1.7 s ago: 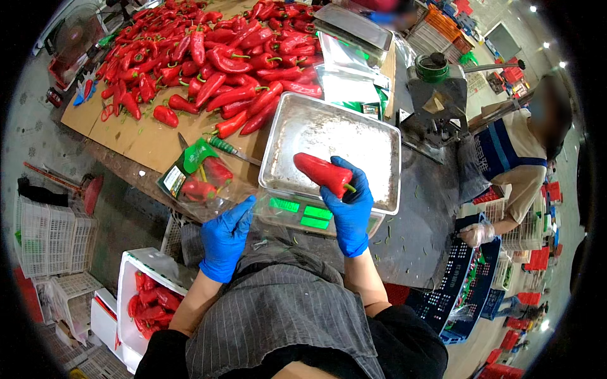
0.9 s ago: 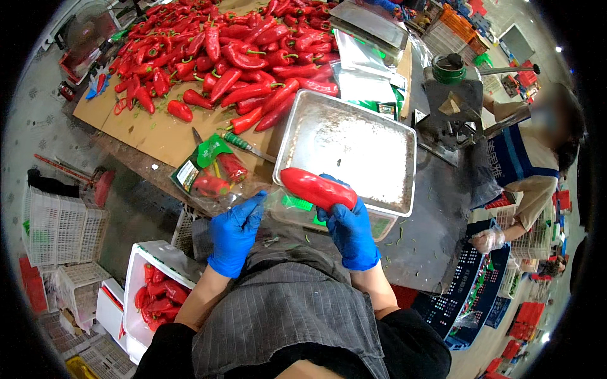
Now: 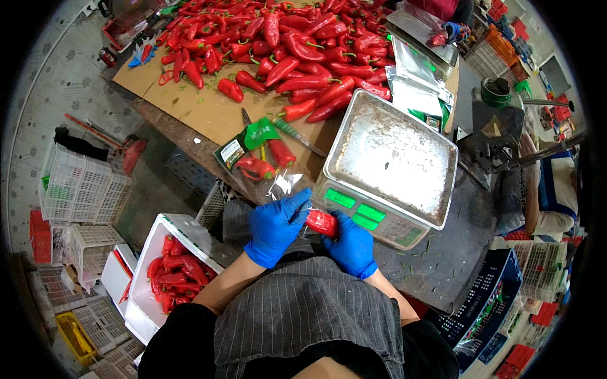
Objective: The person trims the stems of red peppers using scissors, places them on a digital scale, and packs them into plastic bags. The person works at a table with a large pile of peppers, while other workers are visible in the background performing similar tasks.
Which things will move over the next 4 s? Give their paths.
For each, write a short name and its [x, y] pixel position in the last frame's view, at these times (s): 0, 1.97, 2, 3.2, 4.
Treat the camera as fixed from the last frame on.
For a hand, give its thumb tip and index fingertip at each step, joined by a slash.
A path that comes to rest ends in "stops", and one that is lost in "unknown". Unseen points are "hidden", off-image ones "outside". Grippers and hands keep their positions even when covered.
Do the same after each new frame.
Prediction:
clear green-labelled bag of peppers: [261, 161] [243, 111] [250, 111] [330, 157] [338, 153]
left hand: [307, 207]/[308, 191] [204, 47]/[240, 39] [215, 43]/[254, 38] [331, 209]/[286, 139] [329, 203]/[293, 141]
right hand: [322, 237]/[331, 215] [342, 201]/[351, 165] [334, 200]/[348, 158] [321, 161]/[320, 143] [347, 149]/[340, 136]

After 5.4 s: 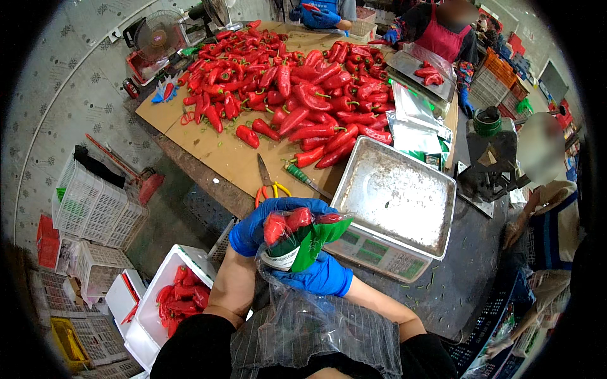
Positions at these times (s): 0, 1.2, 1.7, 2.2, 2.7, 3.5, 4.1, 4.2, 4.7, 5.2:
clear green-labelled bag of peppers: [298, 242] [418, 99] [436, 113] [458, 132] hidden hidden hidden hidden hidden hidden
large curved red pepper: [310, 99] [310, 99] [310, 99] [310, 99] [310, 99] [305, 100] [336, 198] [338, 201] [338, 216] [340, 209]
left hand: [299, 218]/[316, 206] [262, 207]/[262, 206] [264, 211]/[265, 207] [273, 207]/[269, 205] [271, 192]/[269, 190] [305, 101]/[292, 99] [326, 203]/[325, 173] [330, 209]/[324, 176] [335, 219]/[325, 181] [327, 211]/[326, 178]
right hand: [292, 256]/[272, 252] [428, 99]/[424, 92] [419, 127]/[417, 121] [405, 214]/[388, 205] [350, 245]/[333, 240] [351, 247]/[338, 240] [362, 222]/[334, 216] [359, 228]/[330, 224] [360, 232]/[332, 235] [345, 250]/[355, 225]

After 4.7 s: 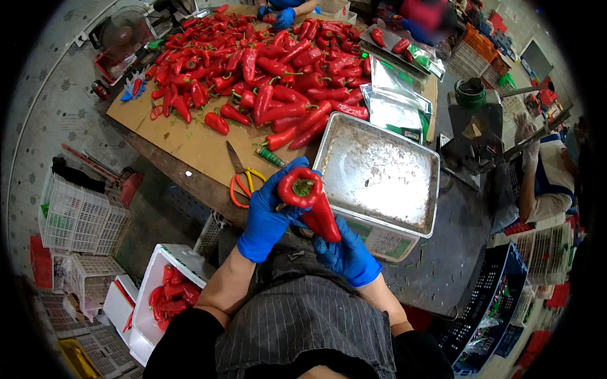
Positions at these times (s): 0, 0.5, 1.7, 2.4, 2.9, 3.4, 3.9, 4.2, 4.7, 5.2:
large curved red pepper: [312, 201] [314, 193] [321, 195] [315, 190] [150, 249] hidden hidden hidden hidden hidden
long red pepper: [263, 102] [263, 102] [263, 102] [263, 102] [263, 102] [263, 102] [287, 115] [257, 108] [222, 164] [208, 194]
pointed red pepper: hidden hidden hidden hidden hidden hidden [268, 102] [243, 104] [188, 163] [181, 192]
left hand: [310, 204]/[297, 164] [300, 197]/[297, 160] [283, 177]/[304, 175] [321, 198]/[297, 162] [157, 254]/[137, 238] [222, 160]/[217, 145] [278, 124]/[269, 115] [253, 117]/[246, 116] [189, 179]/[210, 165] [183, 204]/[205, 197]
right hand: [340, 215]/[311, 220] [325, 236]/[334, 208] [331, 230]/[336, 207] [332, 229]/[322, 218] [308, 239]/[298, 227] [304, 245]/[295, 233] [312, 236]/[302, 225] [297, 234]/[286, 223] [249, 179]/[254, 161] [241, 184]/[243, 178]

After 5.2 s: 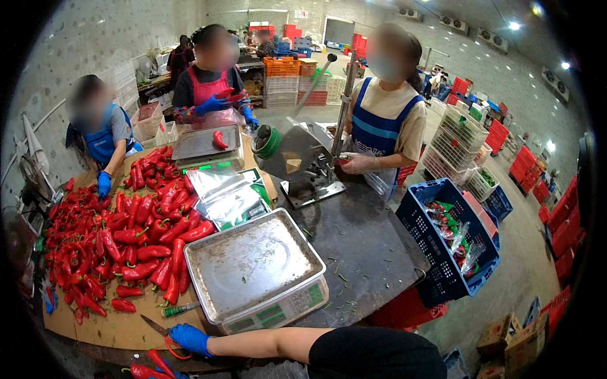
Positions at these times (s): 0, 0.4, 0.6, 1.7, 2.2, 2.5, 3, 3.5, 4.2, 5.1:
long red pepper: [159, 363] [149, 370] [144, 374] [147, 367] [148, 367] [153, 362] [190, 355] [193, 363] [201, 358] [190, 323]
pointed red pepper: [143, 371] outside outside [155, 355] [140, 359] [179, 355] [204, 354] [207, 327] [212, 333] [220, 269]
orange and yellow handled scissors: [169, 335] [170, 336] [176, 346] [189, 348] [184, 343] [172, 346] [150, 353] stops
left hand: outside/[161, 365] [152, 378]/[150, 370] outside/[149, 377] [163, 372]/[145, 367] [159, 377]/[138, 367] [179, 370]/[168, 360] [200, 366]/[188, 345] [167, 353]/[174, 343] [198, 333]/[184, 322] [192, 318]/[157, 301]
right hand: [176, 339]/[174, 334] [171, 339]/[176, 339] [181, 349]/[186, 347] [215, 360]/[203, 338] [198, 349]/[206, 346] [193, 346]/[180, 323] [206, 343]/[189, 324] [223, 317]/[213, 320] [231, 341]/[222, 328] [237, 275]/[232, 262]

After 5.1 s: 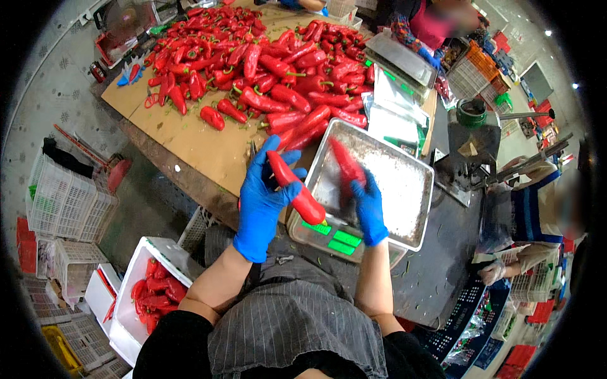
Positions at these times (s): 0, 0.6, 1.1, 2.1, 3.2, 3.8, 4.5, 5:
long red pepper: [297, 189] [364, 189] [355, 186] stops
pointed red pepper: [347, 165] [381, 190] [374, 192] stops
smooth red pepper: [284, 138] [284, 138] [284, 140] [282, 183] [209, 182] [186, 178] [207, 179] [270, 204]
orange and yellow handled scissors: [252, 156] [252, 156] [252, 156] [252, 156] [258, 183] [255, 204] [251, 194] [248, 193]
left hand: [302, 187]/[274, 141] [373, 180]/[368, 155] [282, 141]/[277, 130] [283, 182]/[272, 154] [197, 184]/[189, 168] [179, 184]/[173, 173] [192, 183]/[197, 171] [287, 217]/[259, 165]
right hand: [354, 184]/[359, 169] [385, 213]/[394, 196] [401, 214]/[404, 201] [293, 215]/[307, 178] [263, 197]/[266, 188] [255, 226]/[266, 211] [249, 209]/[256, 205] [287, 236]/[290, 201]

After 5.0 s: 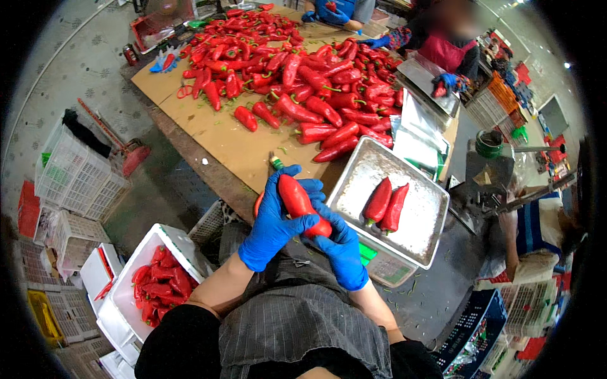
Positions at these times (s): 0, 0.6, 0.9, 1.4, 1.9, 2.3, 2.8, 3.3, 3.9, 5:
long red pepper: [377, 201] [377, 201] [377, 201] [377, 201] [377, 201] [378, 196] [385, 200] [379, 209] [381, 205] [377, 216]
pointed red pepper: [395, 208] [395, 208] [395, 208] [395, 208] [395, 208] [395, 208] [395, 210] [397, 211] [395, 213] [391, 222]
smooth red pepper: [302, 206] [341, 226] [410, 215] [408, 217] [408, 217] [404, 217] [399, 221] [411, 220] [400, 221] [401, 233]
left hand: [319, 219]/[297, 168] [329, 190]/[337, 188] [272, 171]/[287, 176] [263, 173]/[275, 177] [308, 159]/[313, 152] [368, 224]/[386, 195] [375, 232]/[404, 212] [400, 228]/[413, 197] [383, 240]/[404, 213] [307, 219]/[308, 192]
right hand: [313, 239]/[319, 207] [365, 240]/[337, 230] [406, 236]/[410, 226] [441, 246]/[444, 238] [414, 242]/[432, 229] [393, 238]/[417, 222] [393, 242]/[409, 224] [407, 233]/[428, 212] [407, 247]/[413, 228] [409, 154]/[412, 153]

